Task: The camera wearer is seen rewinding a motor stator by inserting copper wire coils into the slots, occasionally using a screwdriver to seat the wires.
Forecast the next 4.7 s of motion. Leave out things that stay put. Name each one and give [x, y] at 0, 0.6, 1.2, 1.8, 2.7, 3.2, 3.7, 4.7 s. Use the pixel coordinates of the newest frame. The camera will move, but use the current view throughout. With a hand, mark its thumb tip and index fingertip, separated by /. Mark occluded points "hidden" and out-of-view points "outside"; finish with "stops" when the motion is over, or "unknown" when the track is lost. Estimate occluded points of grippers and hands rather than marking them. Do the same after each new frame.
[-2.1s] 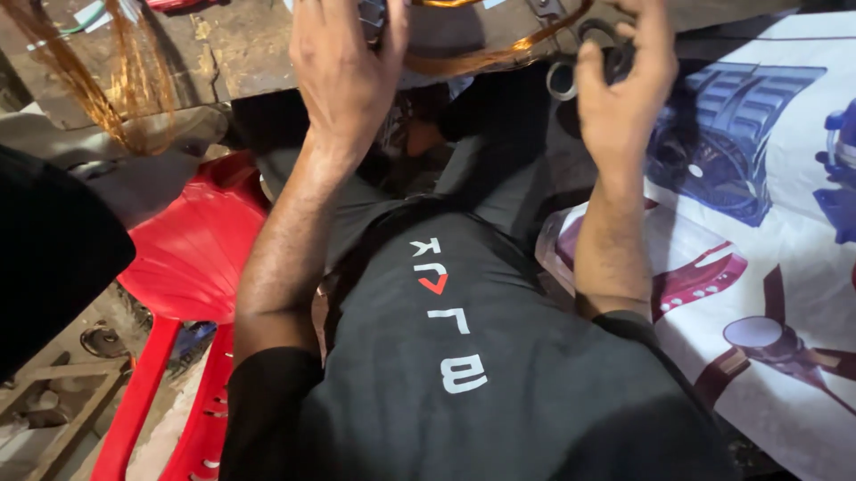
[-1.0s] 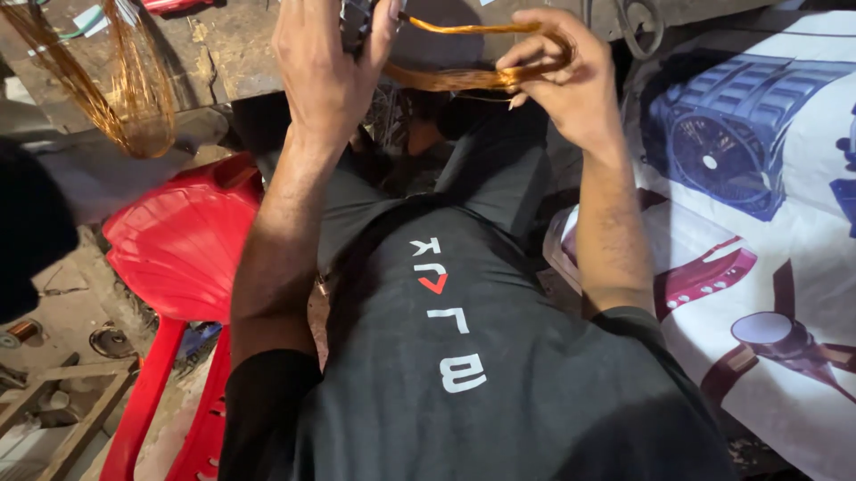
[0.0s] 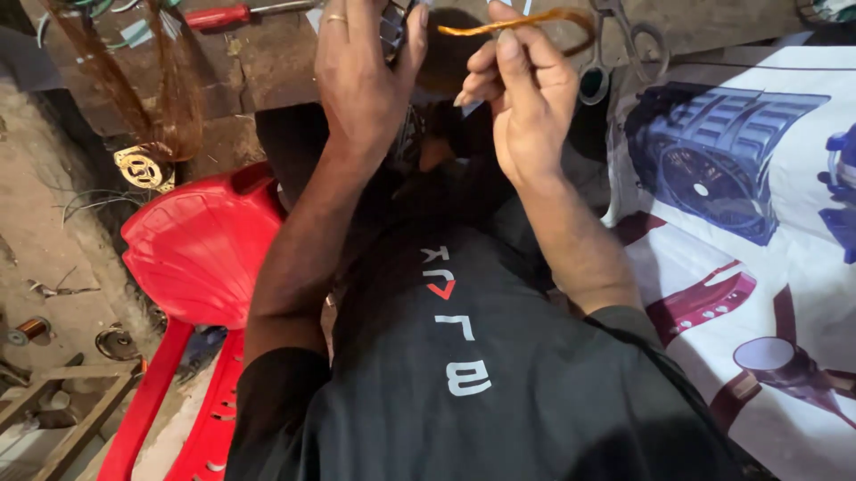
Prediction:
small slotted motor stator: [392, 29] [405, 23] [406, 37] [415, 24] [415, 32] [407, 33] stops
looped copper wire coil: [522, 27] outside [484, 19] [469, 44] [454, 11] outside outside outside
left hand: [424, 9]/outside [430, 16]/[392, 7] [403, 19]/outside [411, 86]/[405, 56] [402, 54]/[390, 34] [387, 27]/[360, 23] [388, 30]/[379, 11] [390, 26]/outside
right hand: [512, 46]/[493, 14] [503, 16]/[497, 3] [422, 61]/[427, 44] [426, 69]/[426, 59] [428, 70]/[426, 56] [428, 69]/[424, 53] [425, 68]/[420, 54] [440, 71]/[416, 56]

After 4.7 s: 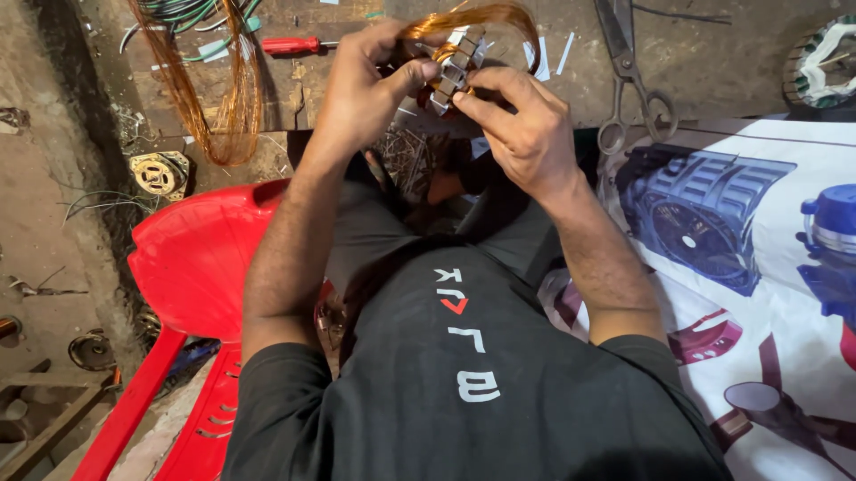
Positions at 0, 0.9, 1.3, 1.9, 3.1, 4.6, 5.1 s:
looped copper wire coil: [479, 19] [483, 21] [482, 52] [487, 47] [512, 88] [473, 91] [473, 89]
left hand: [435, 66]/[437, 39] [440, 61]/[439, 43] [422, 63]/[439, 45] [436, 54]/[444, 40] [436, 47]/[441, 23] [428, 42]/[439, 37] [428, 43]/[439, 34]
right hand: [475, 108]/[459, 93] [473, 106]/[457, 93] [464, 103]/[465, 94] [458, 113]/[467, 88] [581, 105]/[600, 71] [478, 70]/[479, 53] [476, 73]/[478, 56]

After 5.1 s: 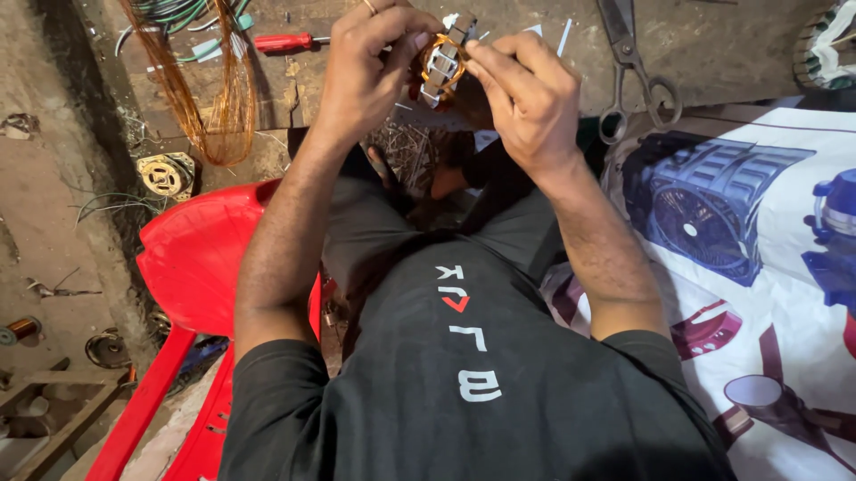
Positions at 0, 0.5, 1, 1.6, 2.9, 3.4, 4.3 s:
looped copper wire coil: [469, 80] [471, 77] [473, 78] [476, 77] [469, 86] [461, 89] [471, 101]
left hand: [423, 34]/[434, 25] [424, 33]/[435, 29] [427, 36]/[441, 32] [431, 42]/[436, 30] [417, 46]/[425, 32] [426, 62]/[430, 32] [430, 66]/[437, 34]
right hand: [473, 63]/[474, 46] [477, 58]/[477, 44] [480, 60]/[481, 48] [485, 69]/[488, 55] [461, 104]/[451, 85] [457, 89]/[457, 79] [484, 82]/[466, 69]

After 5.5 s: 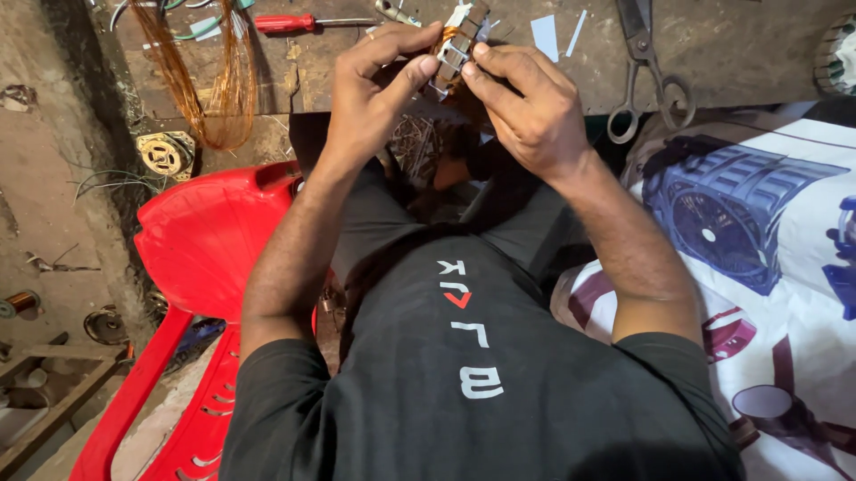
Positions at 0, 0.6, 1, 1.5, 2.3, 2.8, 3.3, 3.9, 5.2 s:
small slotted motor stator: [455, 53] [454, 46] [456, 43] [456, 44] [457, 37] [460, 31] [457, 33] [455, 37] [459, 57]
looped copper wire coil: [475, 99] [480, 96] [485, 91] [486, 91] [505, 83] [533, 69] [536, 60] [530, 35] [487, 33]
left hand: [433, 62]/[436, 30] [465, 77]/[434, 30] [464, 72]/[437, 29] [472, 93]/[436, 25] [476, 64]/[440, 7] [483, 46]/[446, 11] [482, 42]/[442, 28] [473, 40]/[439, 31] [455, 77]/[452, 56]
right hand: [481, 85]/[467, 65] [485, 73]/[476, 59] [488, 61]/[487, 45] [487, 64]/[484, 47] [529, 65]/[531, 43] [536, 102]/[520, 65] [553, 73]/[535, 53] [496, 65]/[490, 48] [463, 86]/[469, 75]

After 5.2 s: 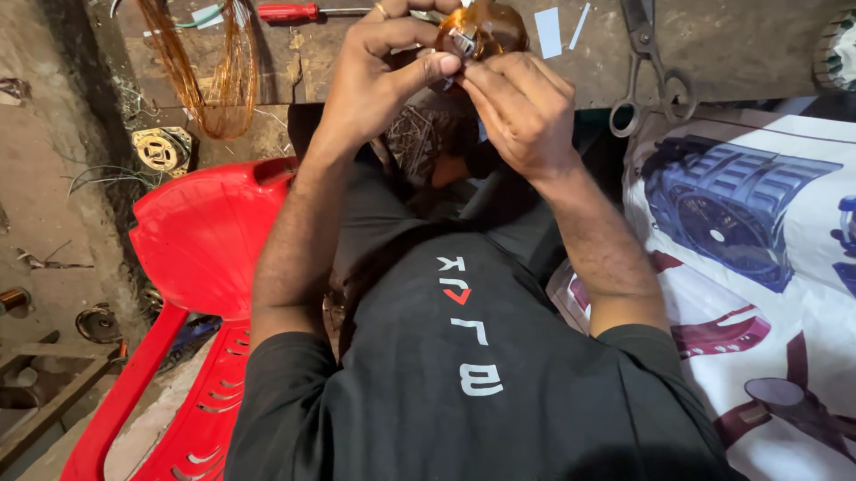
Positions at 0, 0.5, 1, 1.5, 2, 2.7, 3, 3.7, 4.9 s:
looped copper wire coil: [487, 23] [481, 25] [474, 26] [468, 20] [450, 15] [450, 21] [453, 20] stops
left hand: [454, 68]/[452, 47] [448, 73]/[443, 49] [444, 71]/[437, 49] [440, 60]/[432, 51] [436, 44]/[429, 38] [436, 36]/[424, 31] [443, 38]/[426, 32] [434, 32]/[435, 24] [434, 36]/[448, 17]

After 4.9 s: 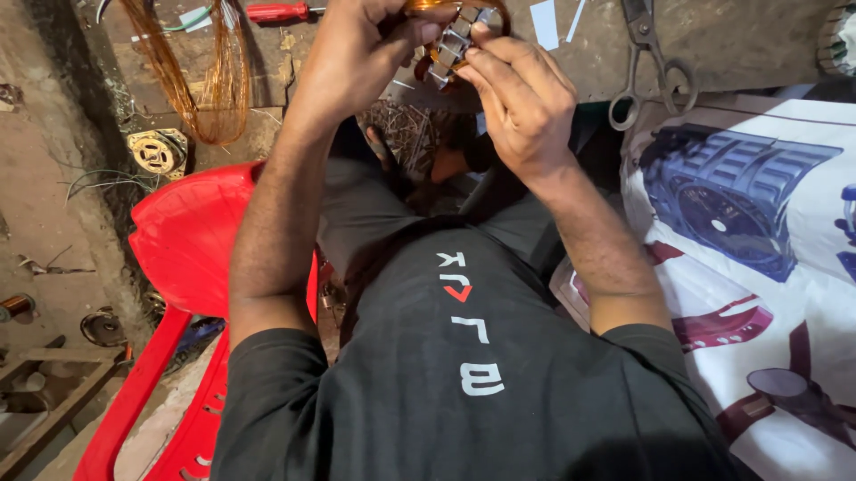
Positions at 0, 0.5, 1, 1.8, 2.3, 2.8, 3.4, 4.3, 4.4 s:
looped copper wire coil: [452, 7] [458, 10] [495, 14] [492, 31] [497, 39] [481, 48] [475, 58] [476, 70] [476, 70]
left hand: [430, 28]/[444, 7] [433, 30]/[425, 33] [432, 25]/[442, 5] [434, 24]/[440, 3] [439, 32]/[426, 14] [438, 9]/[449, 1] [445, 16]/[449, 3] [445, 16]/[449, 8] [442, 20]/[451, 10]
right hand: [462, 68]/[472, 49] [463, 68]/[473, 54] [461, 72]/[470, 53] [518, 68]/[510, 39] [531, 58]/[556, 22] [490, 37]/[492, 0] [485, 38]/[486, 18] [487, 41]/[489, 27] [489, 41]/[489, 28]

